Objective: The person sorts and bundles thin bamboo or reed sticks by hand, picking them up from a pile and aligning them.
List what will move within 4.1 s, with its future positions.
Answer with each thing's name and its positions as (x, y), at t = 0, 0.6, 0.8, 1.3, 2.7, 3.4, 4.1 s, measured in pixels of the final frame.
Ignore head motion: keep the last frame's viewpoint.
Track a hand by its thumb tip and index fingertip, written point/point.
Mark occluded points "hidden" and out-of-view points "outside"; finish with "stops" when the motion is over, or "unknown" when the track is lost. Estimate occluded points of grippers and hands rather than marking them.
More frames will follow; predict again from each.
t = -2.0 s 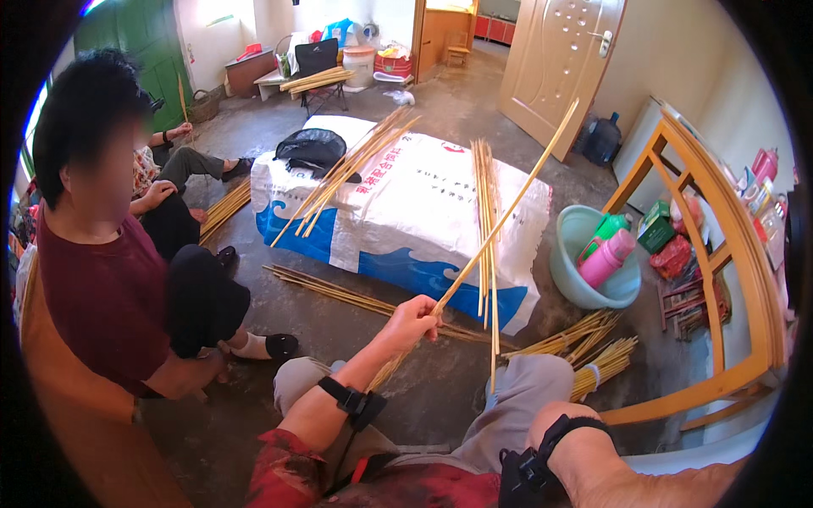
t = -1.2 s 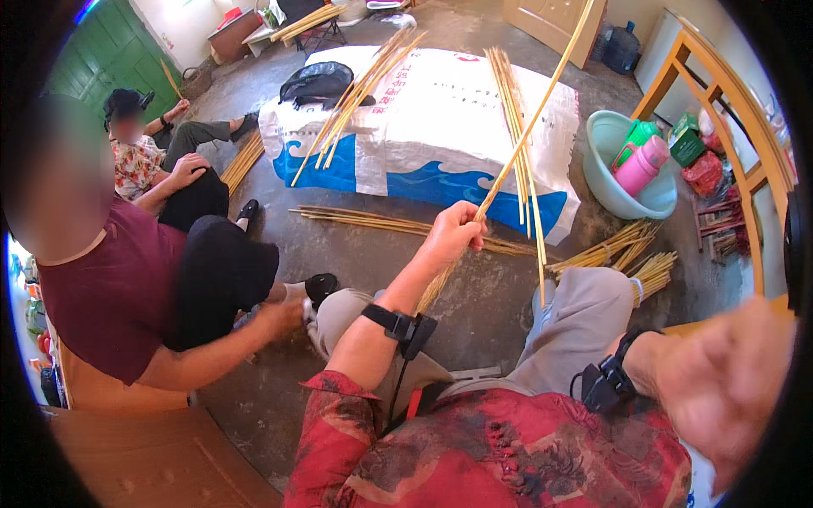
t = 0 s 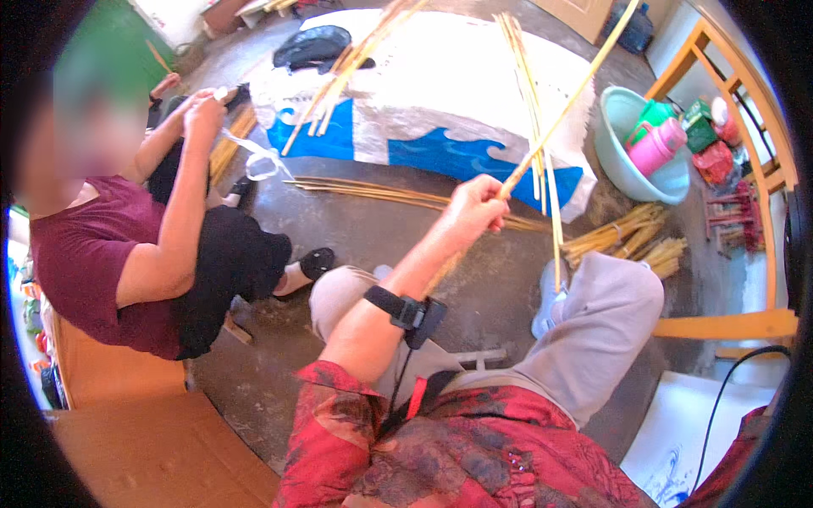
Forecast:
long reed stalk with bristly tip: (531, 155) (544, 163) (550, 160) (552, 160) (552, 143) (558, 134) (518, 152)
left hand: (503, 203)/(505, 198) (513, 200)/(514, 196) (517, 199)/(517, 196) (518, 206)/(519, 201) (505, 174)/(504, 167) (489, 144)/(492, 138) (462, 123)/(469, 132)
right hand: (530, 262)/(528, 245) (576, 247)/(575, 235) (594, 272)/(595, 262) (587, 300)/(587, 290) (568, 132)/(560, 135) (581, 136)/(572, 129) (546, 163)/(547, 147)

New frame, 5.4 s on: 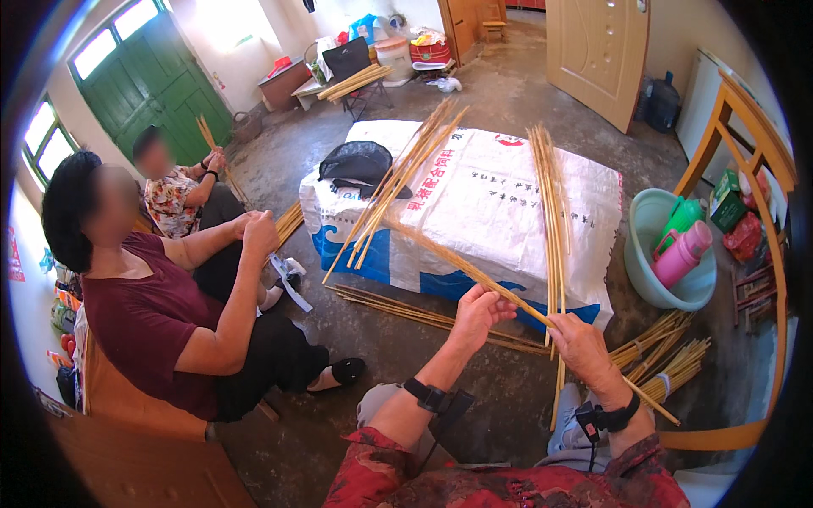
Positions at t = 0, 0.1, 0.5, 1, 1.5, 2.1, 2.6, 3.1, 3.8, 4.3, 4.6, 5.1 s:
long reed stalk with bristly tip: (533, 312) (532, 311) (531, 310) (528, 313) (532, 307) (517, 310) (527, 314) stops
left hand: (495, 293)/(502, 291) (495, 292)/(502, 290) (495, 289)/(500, 290) (493, 294)/(500, 291) (477, 287)/(483, 283) (459, 271)/(464, 272) (492, 288)/(497, 290) (493, 291)/(503, 291) (491, 290)/(500, 287) (488, 293)/(496, 290) (484, 287)/(491, 287) (490, 292)/(495, 289)

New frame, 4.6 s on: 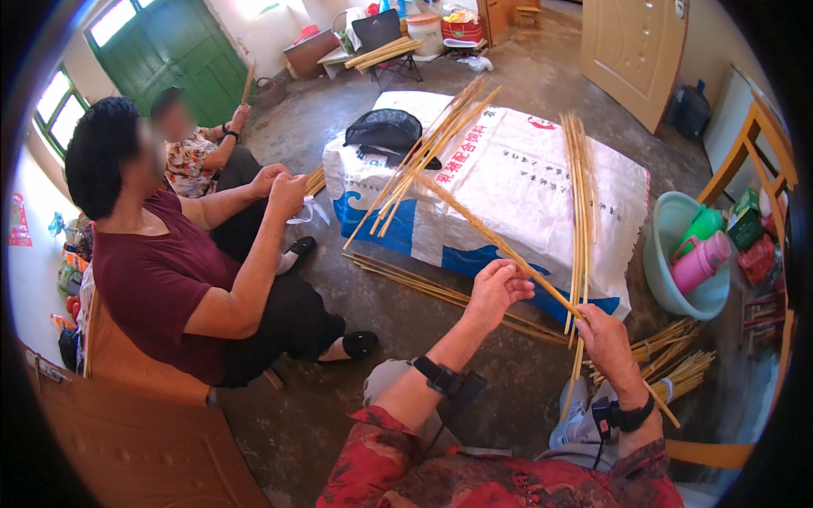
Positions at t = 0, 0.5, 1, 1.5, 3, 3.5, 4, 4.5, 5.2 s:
long reed stalk with bristly tip: (554, 293) (556, 300) (595, 327) (598, 318) (608, 321) (580, 258) (591, 241) (568, 244) (577, 253)
left hand: (513, 266)/(520, 267) (519, 272)/(525, 269) (537, 287)/(543, 291) (535, 280)/(540, 283) (531, 286)/(533, 273) (550, 304)/(553, 308) (561, 332)/(564, 334) (557, 340)/(566, 334) (556, 339)/(563, 339)
right hand: (580, 324)/(582, 312) (576, 328)/(580, 315) (580, 323)/(584, 316) (588, 317)/(589, 305) (600, 324)/(602, 318) (599, 306)/(601, 295) (574, 299)/(570, 296) (563, 307)/(563, 309) (566, 299)/(563, 293)

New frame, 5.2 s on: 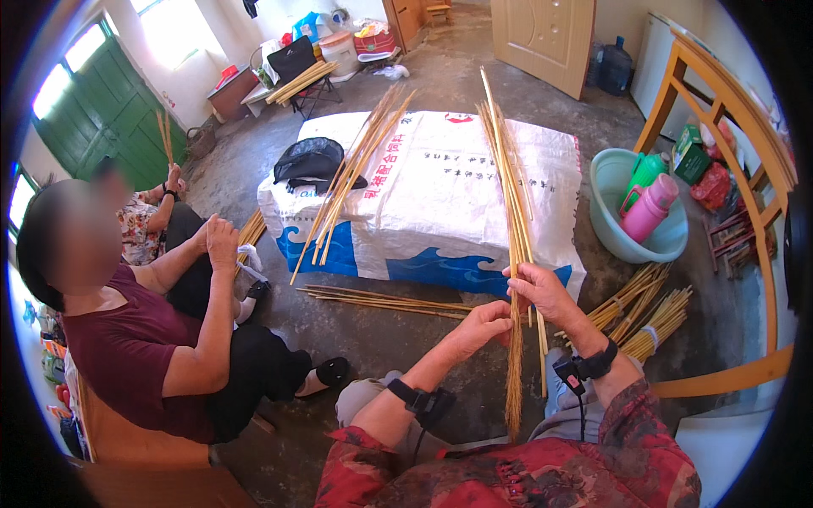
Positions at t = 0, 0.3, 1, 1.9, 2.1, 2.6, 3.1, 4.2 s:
long reed stalk with bristly tip: (511, 235) (508, 235) (486, 253) (478, 240) (484, 247) (485, 242) (480, 246) (495, 230)
left hand: (512, 323)/(519, 320) (510, 313)/(514, 318) (494, 303)/(496, 305) (492, 303)/(489, 302) (490, 298)/(490, 299) (501, 301)/(498, 304) (496, 310)/(493, 308) (497, 302)/(497, 304)
right hand: (511, 282)/(507, 277) (509, 279)/(503, 274) (501, 299)/(490, 281) (494, 299)/(490, 281) (497, 295)/(492, 278) stops

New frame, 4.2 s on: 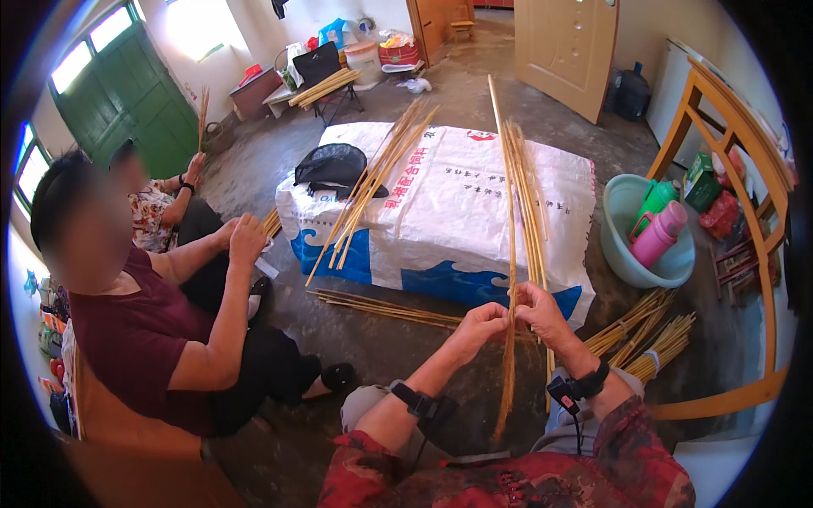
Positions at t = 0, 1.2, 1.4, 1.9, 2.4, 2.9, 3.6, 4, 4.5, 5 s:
long reed stalk with bristly tip: (512, 248) (495, 267) (491, 268) (490, 269) (482, 276) (483, 267) (491, 265) (491, 269) (485, 268) (488, 253)
left hand: (509, 317)/(509, 320) (497, 314)/(499, 314) (496, 314)/(498, 314) (495, 315)/(495, 317) (491, 314)/(488, 314) (496, 315)/(492, 308) (496, 317)/(499, 309) (489, 317)/(496, 308) (489, 322)/(492, 313) (491, 313)/(493, 306)
right hand: (514, 311)/(511, 296) (504, 314)/(497, 295) (503, 313)/(495, 295) (504, 310)/(495, 295) (498, 311)/(494, 300) (498, 320)/(496, 299) (493, 315)/(497, 294) (496, 315)/(493, 298) (496, 320)/(490, 305) (494, 319)/(494, 299)

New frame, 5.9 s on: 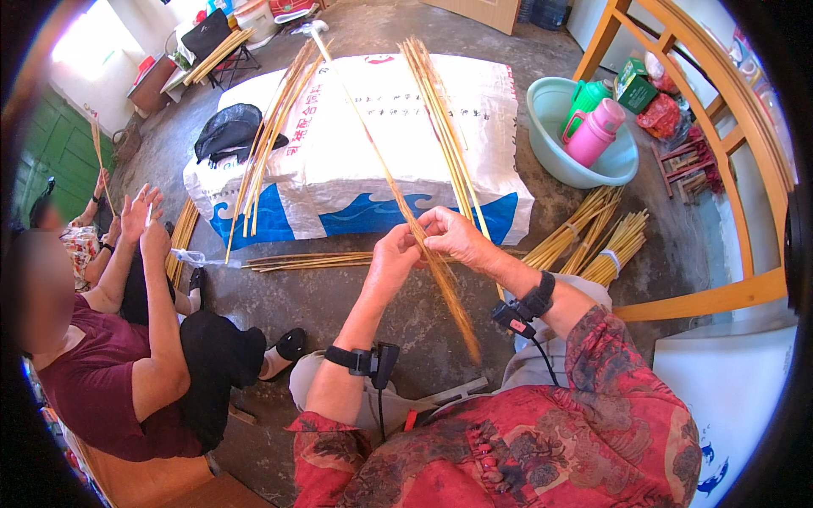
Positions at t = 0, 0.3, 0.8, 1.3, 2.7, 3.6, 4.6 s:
long reed stalk with bristly tip: (393, 185) (397, 174) (398, 179) (404, 174) (418, 170) (407, 171) (415, 158)
left hand: (419, 246)/(422, 226) (425, 244)/(426, 228) (424, 250)/(428, 240) (425, 246)/(425, 243) (435, 249)/(428, 250) (419, 243)/(420, 248) (425, 243)/(431, 245)

